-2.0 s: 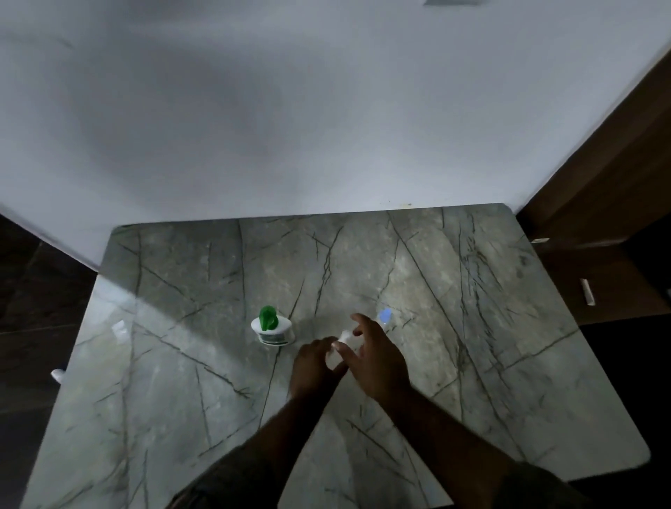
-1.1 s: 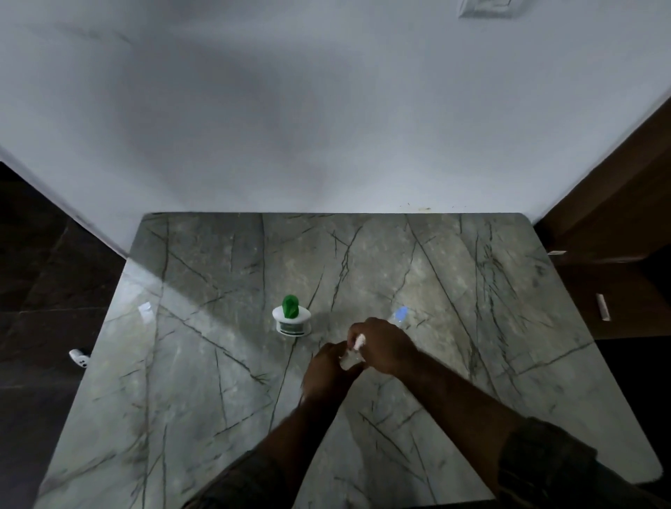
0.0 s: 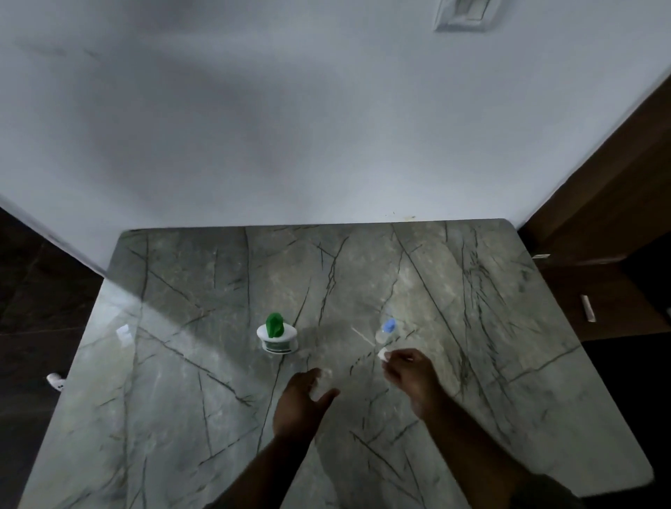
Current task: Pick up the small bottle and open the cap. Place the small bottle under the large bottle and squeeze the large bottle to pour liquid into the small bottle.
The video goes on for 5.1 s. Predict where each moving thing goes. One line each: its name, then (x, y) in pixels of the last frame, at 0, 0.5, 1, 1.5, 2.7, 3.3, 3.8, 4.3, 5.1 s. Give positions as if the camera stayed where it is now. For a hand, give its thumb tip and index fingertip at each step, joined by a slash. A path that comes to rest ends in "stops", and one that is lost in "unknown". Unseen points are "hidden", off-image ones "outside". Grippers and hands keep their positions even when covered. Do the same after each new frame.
small clear bottle: (320, 385) (295, 392) (268, 365) (269, 360) (272, 356) stops
white spray cap with tube: (384, 355) (368, 338) stops
left hand: (339, 390)/(321, 371) (315, 394)/(296, 377) (288, 357)/(276, 353) (285, 351)/(276, 349) (288, 353)/(274, 344) (288, 353)/(277, 345) (288, 350)/(276, 341) (291, 352)/(280, 347) (290, 351)/(281, 351)
right hand: (385, 359)/(390, 359) (373, 345)/(375, 350) (268, 324)/(271, 311) (270, 329)/(270, 321) (270, 329)/(278, 320) stops

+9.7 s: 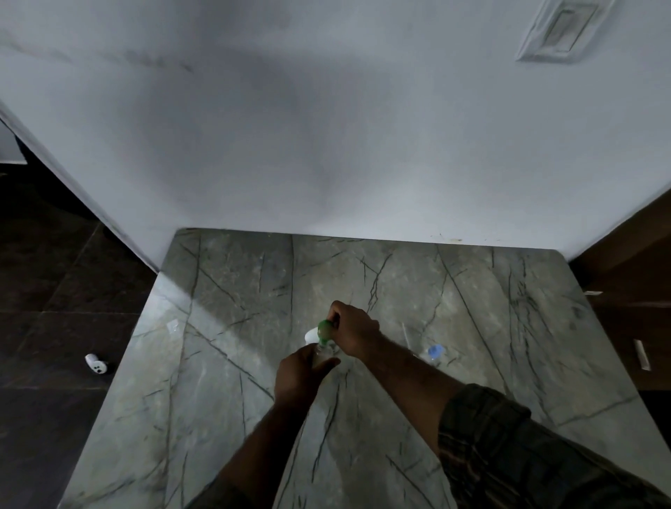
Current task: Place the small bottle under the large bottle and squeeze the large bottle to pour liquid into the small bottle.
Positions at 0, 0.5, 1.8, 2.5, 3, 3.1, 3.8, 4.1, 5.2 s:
right hand: (326, 327)/(330, 324) (324, 323)/(332, 319) (324, 320)/(332, 316) (324, 322)/(332, 319) (322, 320)/(333, 315) stops

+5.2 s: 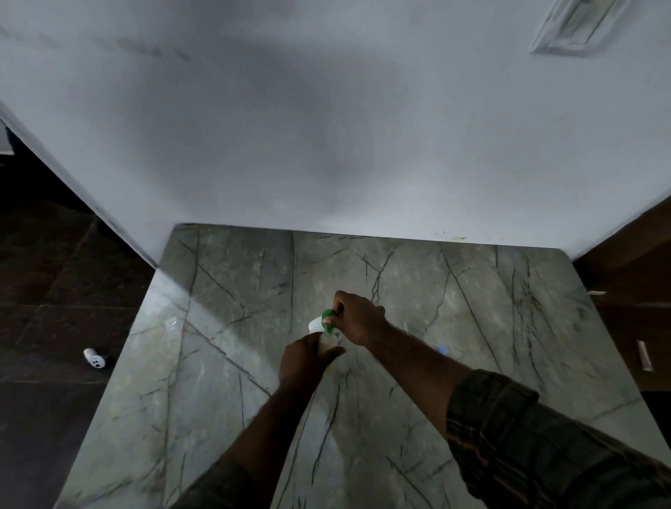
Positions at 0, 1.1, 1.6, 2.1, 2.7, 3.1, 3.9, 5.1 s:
left hand: (342, 346)/(329, 343) (342, 339)/(328, 336) (342, 342)/(328, 339) (342, 339)/(328, 338) (342, 339)/(328, 335) (342, 338)/(329, 337) (344, 342)/(331, 339) (342, 341)/(327, 326)
right hand: (326, 315)/(336, 313) (327, 310)/(336, 308) (325, 314)/(338, 311) (324, 311)/(337, 308) (324, 310)/(338, 308) (324, 310)/(338, 309) (329, 315)/(339, 313) (417, 366)/(418, 382)

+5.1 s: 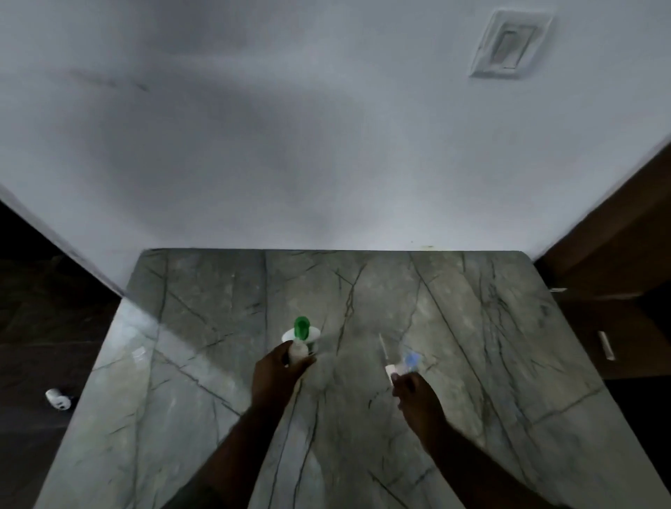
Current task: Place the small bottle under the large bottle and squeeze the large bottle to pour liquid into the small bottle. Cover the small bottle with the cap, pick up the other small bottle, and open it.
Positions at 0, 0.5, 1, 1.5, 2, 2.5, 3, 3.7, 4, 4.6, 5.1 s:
small clear bottle: (298, 353) (302, 356) (301, 356) (300, 361) (310, 378) (323, 383) (327, 384) (328, 386) (327, 385) (332, 380) (333, 379)
white spray cap with tube: (392, 373) (394, 373) (386, 369) (377, 382) (408, 348) (358, 338) (338, 358) (335, 368) (333, 367) (337, 358) (339, 361)
left hand: (315, 357)/(300, 343) (319, 361)/(305, 350) (318, 361)/(305, 348) (316, 368)/(301, 353) (328, 389)/(313, 368) (343, 394)/(323, 364) (346, 394)/(331, 365) (350, 395)/(337, 374) (350, 390)/(338, 375) (354, 387)/(339, 366) (356, 387)/(344, 368)
right hand: (392, 376)/(394, 392) (397, 397)/(401, 384) (372, 388)/(379, 364) (373, 392)/(377, 379) (394, 351)/(392, 343) (348, 347)/(350, 343) (328, 368)/(329, 354) (326, 377)/(331, 363) (327, 383)/(317, 351) (323, 366)/(336, 349) (328, 373)/(330, 344)

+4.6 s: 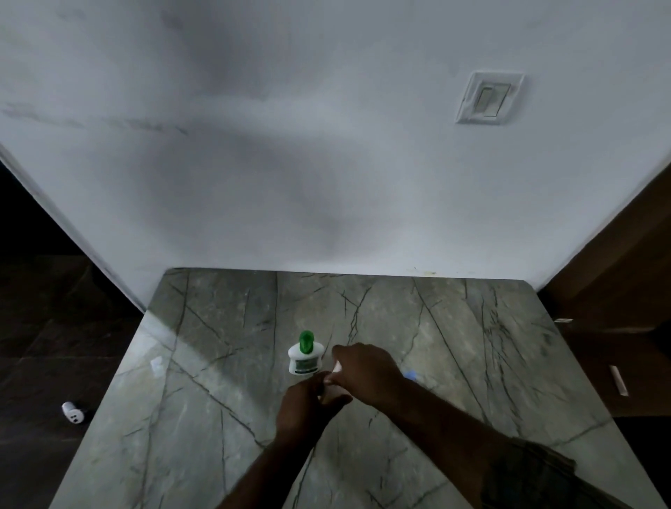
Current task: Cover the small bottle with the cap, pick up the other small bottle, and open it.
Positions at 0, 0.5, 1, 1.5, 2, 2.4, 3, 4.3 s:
small clear bottle: (331, 390) (332, 389) (335, 393) (338, 388) (344, 385) (350, 387) (357, 363) (358, 365)
white spray cap with tube: (337, 368) (338, 371) (342, 375) (344, 373) (350, 368) (357, 368) (361, 353) (361, 353)
left hand: (351, 397)/(339, 377) (353, 397)/(343, 380) (356, 403)/(346, 381) (352, 396)/(349, 378) (358, 396)/(356, 366) (366, 402)/(340, 358) (317, 436)/(311, 411) (340, 441)/(336, 418)
right hand: (323, 375)/(336, 360) (327, 381)/(330, 356) (334, 379)/(341, 368) (336, 382)/(341, 372) (340, 370)/(347, 372) (343, 383)/(353, 379) (349, 365)/(358, 352) (408, 378)/(408, 374)

